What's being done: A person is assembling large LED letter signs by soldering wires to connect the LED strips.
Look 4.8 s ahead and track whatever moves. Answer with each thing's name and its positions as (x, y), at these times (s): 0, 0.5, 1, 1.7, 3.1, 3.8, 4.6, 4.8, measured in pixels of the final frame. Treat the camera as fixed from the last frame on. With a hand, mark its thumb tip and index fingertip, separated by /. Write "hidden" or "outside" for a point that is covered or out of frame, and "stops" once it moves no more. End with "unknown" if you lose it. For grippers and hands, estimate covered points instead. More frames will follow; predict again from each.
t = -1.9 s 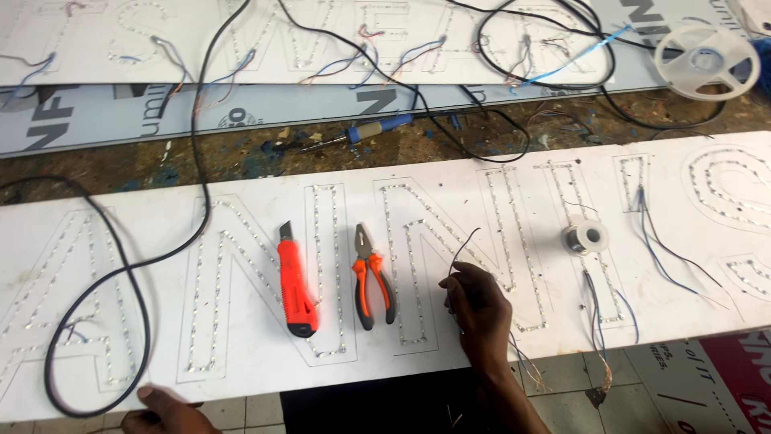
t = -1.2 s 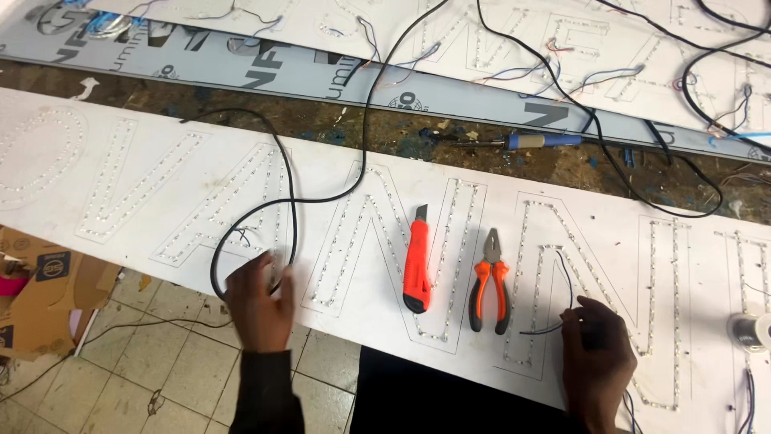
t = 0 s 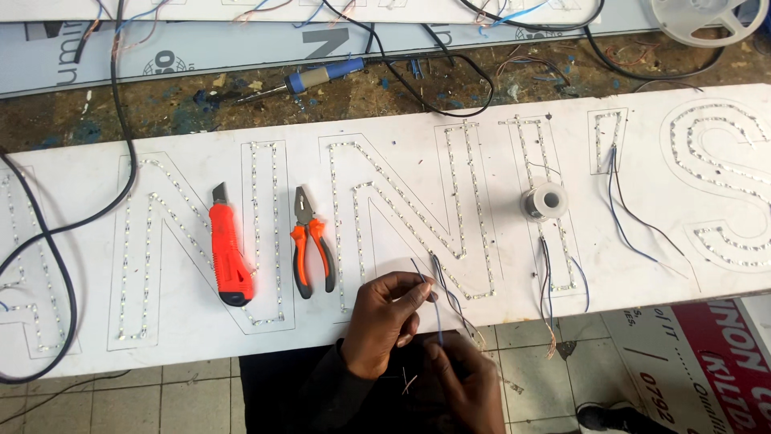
short blue wire: (436, 309) (457, 312) (459, 315) (459, 315) (467, 307) (474, 303) (455, 287) (458, 288)
left hand: (430, 284)/(431, 290) (440, 278)/(436, 280) (435, 267)/(430, 276) (436, 266)/(428, 277) (421, 264)/(437, 260) (408, 256)/(429, 264) stops
right hand: (436, 351)/(436, 342) (485, 358)/(488, 358) (481, 359)/(486, 355) (492, 356)/(495, 354) (498, 349)/(501, 355) (488, 352)/(503, 353) (473, 308)/(477, 306) (475, 310)/(481, 309)

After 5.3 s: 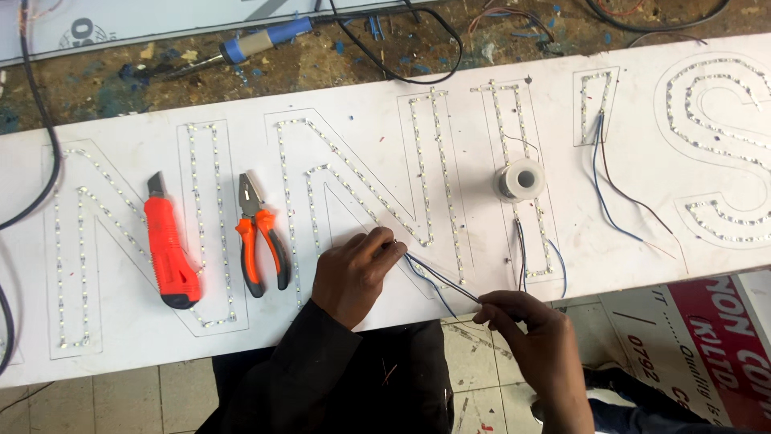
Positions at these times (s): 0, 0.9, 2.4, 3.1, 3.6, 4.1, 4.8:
short blue wire: (443, 280) (453, 285) (217, 354) (203, 312) (10, 363) outside outside
long black cable: (12, 222) (12, 222) (12, 222) outside outside (23, 333) (72, 277)
left hand: (378, 250)/(394, 253) (372, 242)/(396, 252) (195, 295)/(183, 298) outside outside outside outside
right hand: (482, 310)/(479, 296) (494, 320)/(499, 310) (254, 316)/(247, 313) (203, 288)/(212, 293) (28, 320)/(35, 341) outside outside

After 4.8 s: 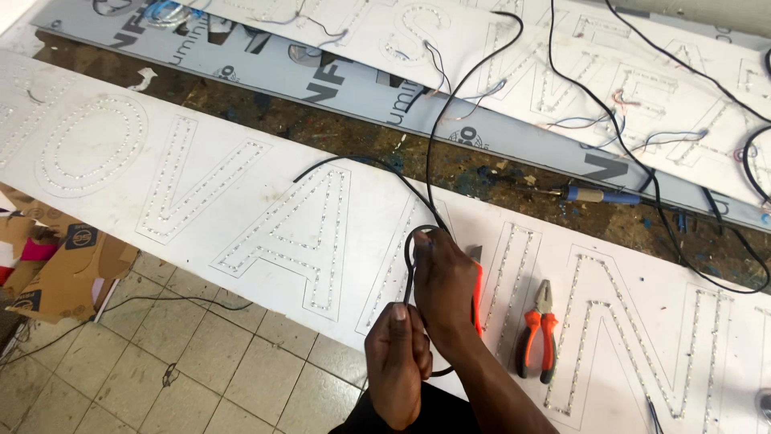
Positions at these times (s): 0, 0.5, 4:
short blue wire: (404, 241) (407, 198) hidden
long black cable: (408, 287) (399, 262) (450, 282)
left hand: (395, 304)/(417, 335) (382, 291)/(407, 322) (368, 360)/(350, 295)
right hand: (427, 238)/(418, 247) (399, 200)/(411, 229) unknown

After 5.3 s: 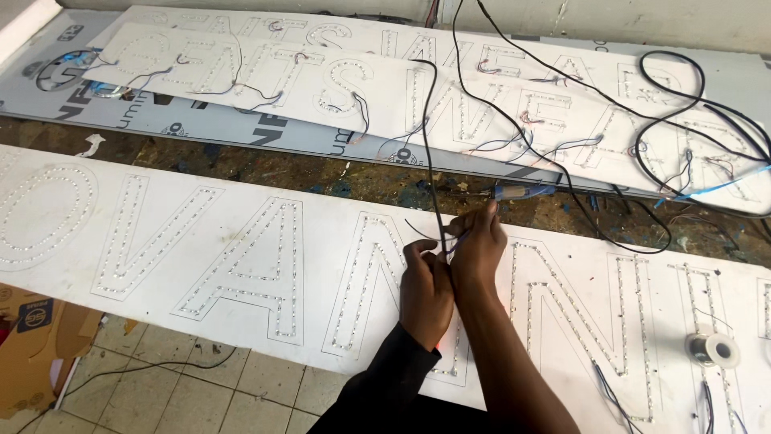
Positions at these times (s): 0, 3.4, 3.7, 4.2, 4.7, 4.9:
long black cable: (441, 235) hidden (225, 172) stops
long blue and brown wire pair: (458, 241) (562, 260) (533, 274) (465, 287) (331, 268) (335, 279)
right hand: (486, 202)/(456, 225) (703, 262)/(662, 286) (697, 305)/(648, 326) (564, 330)/(512, 339) (489, 290)/(474, 264) (534, 217)/(536, 189)

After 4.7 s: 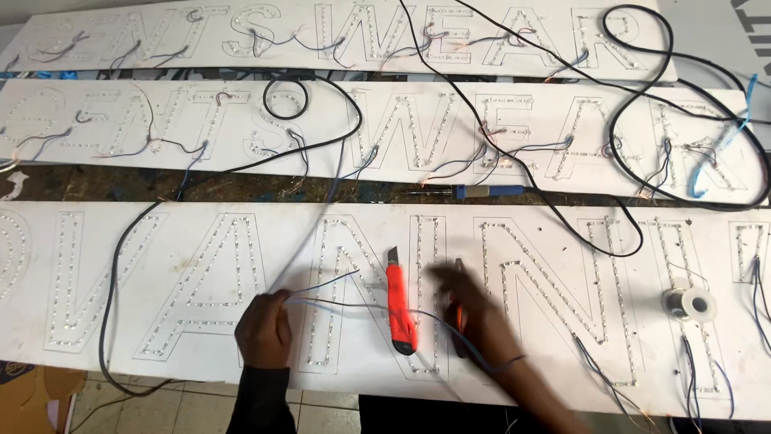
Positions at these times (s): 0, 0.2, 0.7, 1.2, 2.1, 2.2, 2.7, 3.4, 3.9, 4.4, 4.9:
long blue and brown wire pair: (287, 298) (298, 302) (297, 296) (295, 297) (295, 300) (296, 301) (295, 299) (287, 303) (287, 283) (284, 311) (288, 313)
blue soldering iron: (477, 190) (477, 190) (502, 176) (425, 192) stops
white GENTS WEAR sign board: (373, 130) (373, 130) (373, 130) (369, 137) (356, 112) stops
left hand: (281, 308)/(295, 299) (292, 312)/(298, 300) (294, 307)/(297, 297) (293, 308)/(297, 297) (294, 310)/(297, 300) (293, 309)/(296, 299) (296, 308)/(298, 301) (283, 309)/(291, 295) (267, 296)/(273, 269) (435, 349)/(432, 354) (427, 347)/(420, 348)
right hand: (451, 301)/(431, 277) (494, 205)/(491, 176) (527, 190)/(520, 177) (449, 193)/(444, 190) (452, 161)/(458, 145) (453, 159)/(457, 145) (395, 307)/(409, 291) (356, 301)/(355, 301) (444, 329)/(438, 345) (443, 347)/(442, 360) (439, 363)/(435, 361)

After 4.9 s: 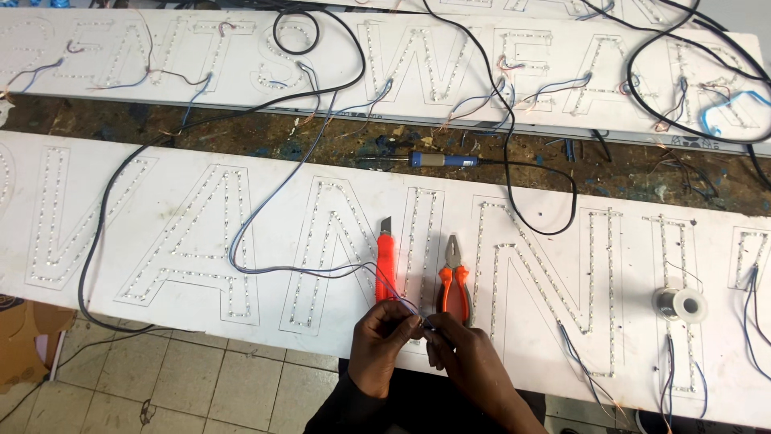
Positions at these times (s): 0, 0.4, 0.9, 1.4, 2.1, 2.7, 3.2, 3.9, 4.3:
short blue wire: (422, 284) (413, 278) (402, 271) (388, 292) (368, 279) (370, 285) (373, 283) (406, 326) (385, 358)
long blue and brown wire pair: (275, 269) (279, 267) (295, 260) (293, 263) (298, 263) stops
left hand: (417, 319)/(410, 318) (379, 337)/(379, 335) (390, 330)/(395, 302) (400, 319)/(413, 298) (382, 294)/(391, 284) (397, 305)/(403, 296) (388, 299)/(393, 294) (377, 266)/(384, 265) (377, 288)/(378, 293)
right hand: (429, 335)/(424, 333) (482, 294)/(469, 306) (427, 310)/(421, 316) (407, 323)/(398, 332) (418, 335)/(408, 339) (409, 337)/(410, 348) (407, 343)/(413, 356) (429, 381)/(439, 387) (400, 393)/(409, 395)

